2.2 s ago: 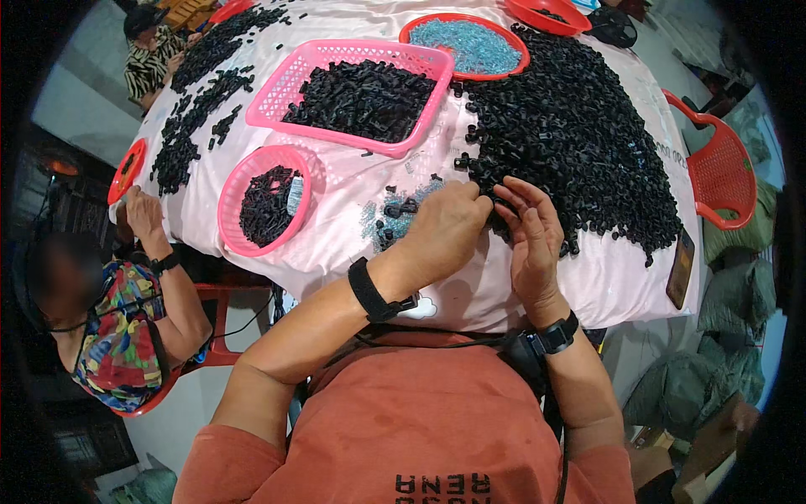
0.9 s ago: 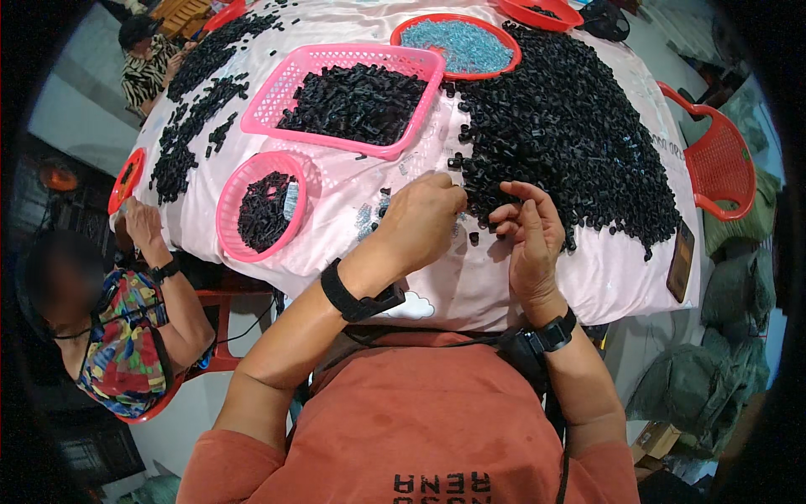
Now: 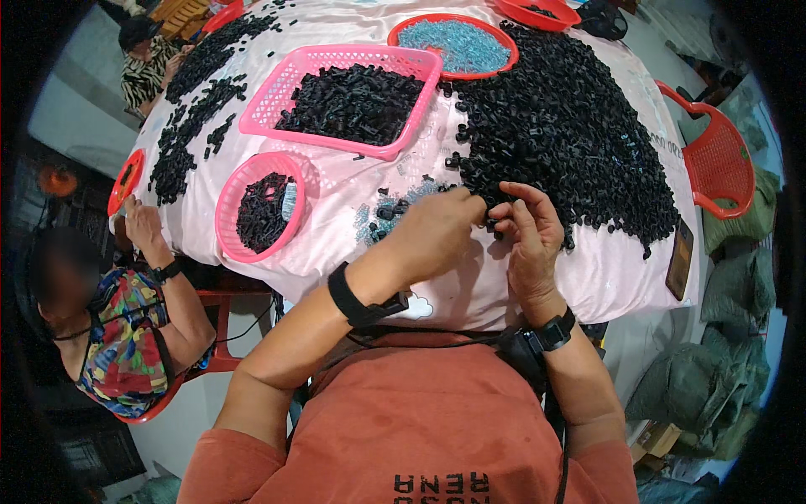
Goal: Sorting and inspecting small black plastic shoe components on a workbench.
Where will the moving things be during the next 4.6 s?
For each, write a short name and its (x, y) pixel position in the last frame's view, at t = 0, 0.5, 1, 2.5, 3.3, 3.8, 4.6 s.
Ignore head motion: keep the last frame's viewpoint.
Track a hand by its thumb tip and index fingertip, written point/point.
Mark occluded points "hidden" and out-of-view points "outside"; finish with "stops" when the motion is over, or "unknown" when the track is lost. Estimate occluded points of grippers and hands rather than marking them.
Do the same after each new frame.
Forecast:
left hand: (470, 231)/(473, 220) (446, 225)/(447, 218) (447, 217)/(449, 211) (466, 208)/(465, 204) (470, 230)/(473, 225) (469, 236)/(471, 226) (457, 213)/(461, 204)
right hand: (518, 199)/(508, 185) (469, 233)/(469, 224) (466, 236)/(463, 226) (500, 214)/(492, 203) (489, 225)/(478, 204) (492, 224)/(479, 202) (483, 222)/(479, 193)

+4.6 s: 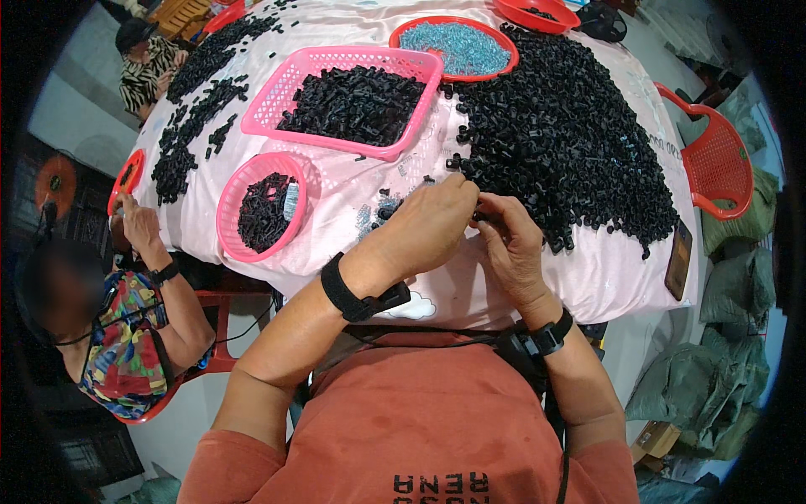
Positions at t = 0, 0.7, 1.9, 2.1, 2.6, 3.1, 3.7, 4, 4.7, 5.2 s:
small black plastic piece: (479, 215) (482, 215) hidden hidden (489, 211) (489, 209) (488, 207) (506, 200) (525, 196) (525, 195)
left hand: (457, 214)/(461, 205) (480, 199)/(476, 198) (485, 210)/(479, 209) (479, 205)/(473, 207) (484, 208)/(481, 208) (485, 206)/(477, 205) (476, 201)/(481, 196) (467, 206)/(470, 202) (489, 233)/(492, 221) (486, 234)/(490, 223)
right hand: (483, 223)/(479, 194) (482, 222)/(479, 193) (482, 222)/(479, 212) (481, 222)/(479, 211) (485, 219)/(483, 197) (488, 220)/(483, 205) (485, 214)/(482, 204) (502, 204)/(499, 193) (520, 200)/(520, 186) (521, 200)/(521, 185)

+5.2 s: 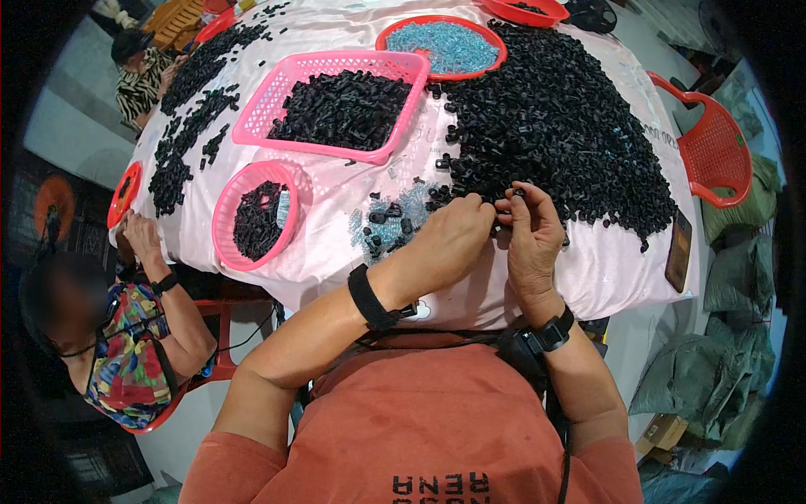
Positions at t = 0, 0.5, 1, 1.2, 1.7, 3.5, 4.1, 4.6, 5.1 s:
small black plastic piece: (518, 193) (490, 202) (492, 204) (493, 205) (495, 207) (493, 214) (496, 214) hidden hidden
left hand: (480, 234)/(483, 222) (485, 191)/(487, 181) (488, 194)/(486, 186) (489, 196)/(487, 189) (493, 225)/(498, 198) (489, 230)/(493, 205) (490, 226)/(498, 202) (434, 173)/(435, 164) (437, 213)/(435, 204)
right hand: (514, 197)/(513, 183) (489, 208)/(481, 197) (492, 206)/(481, 198) (495, 204)/(482, 198) (501, 204)/(488, 206) (500, 208)/(482, 220) (507, 205)/(484, 220) (518, 197)/(494, 189) (512, 200)/(491, 192)

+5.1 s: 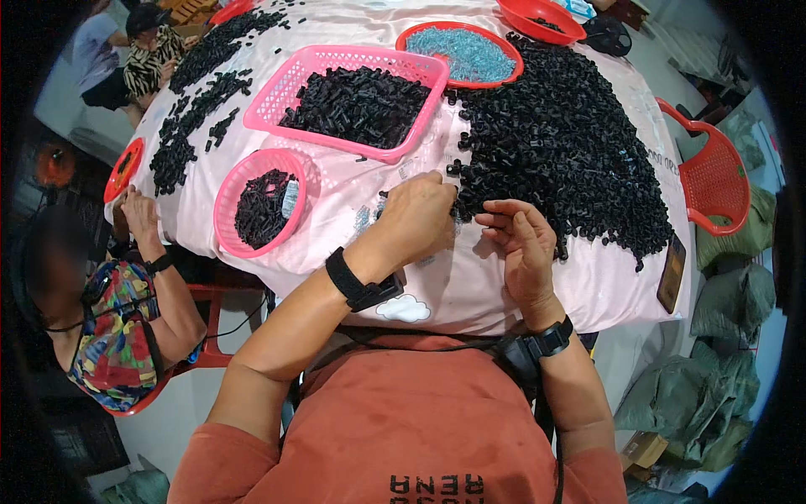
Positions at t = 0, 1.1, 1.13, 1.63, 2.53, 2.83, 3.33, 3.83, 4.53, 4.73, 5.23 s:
small black plastic piece: hidden (492, 211) (493, 211) (492, 218) (485, 215) (487, 214) (491, 213) (511, 205) (504, 207) (502, 207) (494, 210)
left hand: (442, 217)/(441, 208) (454, 230)/(450, 227) (454, 230)/(450, 228) (453, 229)/(452, 225) (478, 208)/(480, 203) (482, 208)/(480, 204) (485, 200)/(476, 197) (450, 212)/(450, 208) (473, 232)/(469, 225) (474, 206)/(470, 202) (487, 202)/(487, 195)
right hand: (518, 211)/(499, 201) (495, 217)/(489, 197) (496, 217)/(489, 197) (496, 218)/(492, 204) (482, 224)/(478, 207) (482, 224)/(476, 208) (491, 218)/(484, 210) (508, 208)/(504, 202) (502, 211)/(499, 204) (500, 211)/(498, 204) (491, 218)/(485, 208)

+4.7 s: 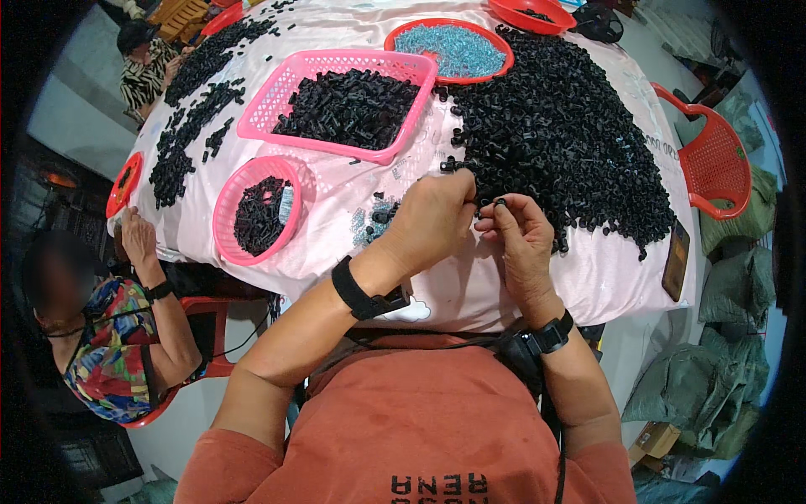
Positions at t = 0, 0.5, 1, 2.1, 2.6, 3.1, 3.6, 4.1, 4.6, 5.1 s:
left hand: (470, 203)/(466, 198) (482, 198)/(482, 191) (490, 199)/(485, 195) (492, 228)/(499, 197) (494, 230)/(501, 206) (493, 235)/(501, 211) (424, 126)/(419, 110) (456, 198)/(457, 189) (441, 195)/(445, 195) (456, 206)/(456, 197)
right hand: (497, 206)/(494, 200) (487, 213)/(481, 204) (491, 211)/(479, 206) (500, 209)/(484, 214) (503, 211)/(489, 216) (505, 212)/(491, 221) (518, 202)/(495, 199) (471, 224)/(466, 222) (477, 224)/(465, 226) (498, 205)/(483, 202)

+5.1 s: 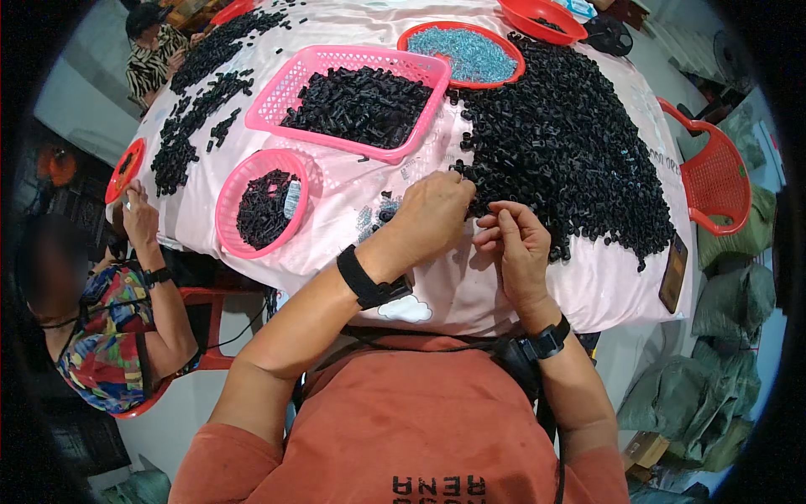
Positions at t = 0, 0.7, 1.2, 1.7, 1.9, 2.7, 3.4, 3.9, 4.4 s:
small black plastic piece: hidden (481, 211) (507, 211) (489, 211) (487, 217) hidden hidden hidden hidden
left hand: (462, 209)/(462, 201) (472, 206)/(474, 200) (460, 260)/(463, 252) (459, 241)/(466, 232) (479, 212)/(477, 207) (491, 215)/(483, 210) (482, 210)/(485, 206) (482, 208)/(484, 204) (486, 219)/(490, 211)
right hand: (504, 210)/(489, 206) (481, 218)/(481, 207) (502, 212)/(503, 203) (487, 217)/(486, 204) (480, 221)/(476, 208) (477, 225)/(470, 217) (478, 222)/(472, 211) stops

